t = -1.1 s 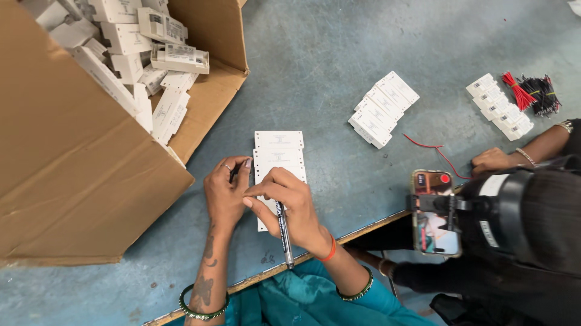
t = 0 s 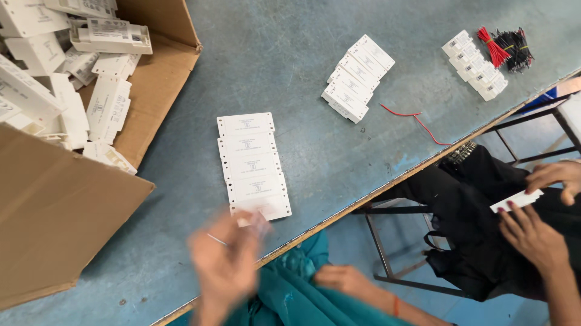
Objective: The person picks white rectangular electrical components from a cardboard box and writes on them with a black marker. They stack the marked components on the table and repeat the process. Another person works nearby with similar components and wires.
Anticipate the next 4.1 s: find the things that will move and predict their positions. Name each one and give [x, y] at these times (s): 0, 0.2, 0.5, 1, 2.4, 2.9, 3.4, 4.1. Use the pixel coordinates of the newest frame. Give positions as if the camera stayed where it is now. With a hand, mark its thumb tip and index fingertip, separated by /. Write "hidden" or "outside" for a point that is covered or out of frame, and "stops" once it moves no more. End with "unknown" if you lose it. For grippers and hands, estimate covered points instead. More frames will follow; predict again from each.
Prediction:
black permanent marker: hidden hidden [366, 297] hidden [322, 238] [339, 238] [420, 202] [293, 203]
left hand: [250, 223]/[258, 215] [311, 279]/[322, 268] [279, 298]/[275, 309] [263, 299]/[254, 300] [230, 288]/[224, 283] [218, 310]/[213, 301] outside/[200, 321] [262, 237]/[245, 191]
right hand: [326, 297]/[318, 285] [314, 307]/[307, 297] [341, 283]/[333, 273] [278, 261]/[272, 246] [319, 217]/[318, 207] [338, 220]/[341, 211] [387, 196]/[348, 198] [266, 199]/[265, 192]

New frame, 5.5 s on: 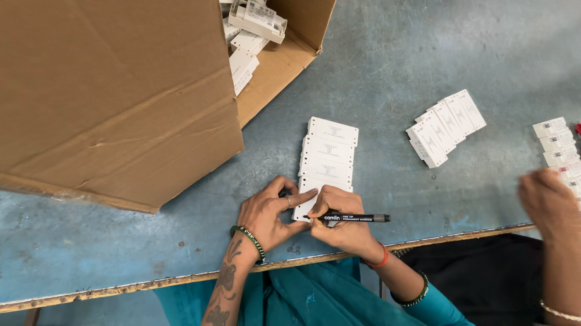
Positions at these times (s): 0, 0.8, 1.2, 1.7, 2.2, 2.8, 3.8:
black permanent marker: [350, 217] [348, 216] [350, 214] [349, 214] [350, 213] [351, 188] [350, 192]
left hand: [309, 225]/[316, 193] [307, 225]/[316, 190] [307, 227]/[316, 192] [307, 226]/[316, 191] [307, 226]/[316, 191] [309, 229]/[304, 180] [308, 229]/[304, 180]
right hand: [313, 220]/[317, 217] [313, 217]/[317, 215] [314, 213]/[318, 211] [314, 212]/[320, 210] [313, 210]/[320, 209] [319, 193]/[322, 191] [317, 194]/[323, 193]

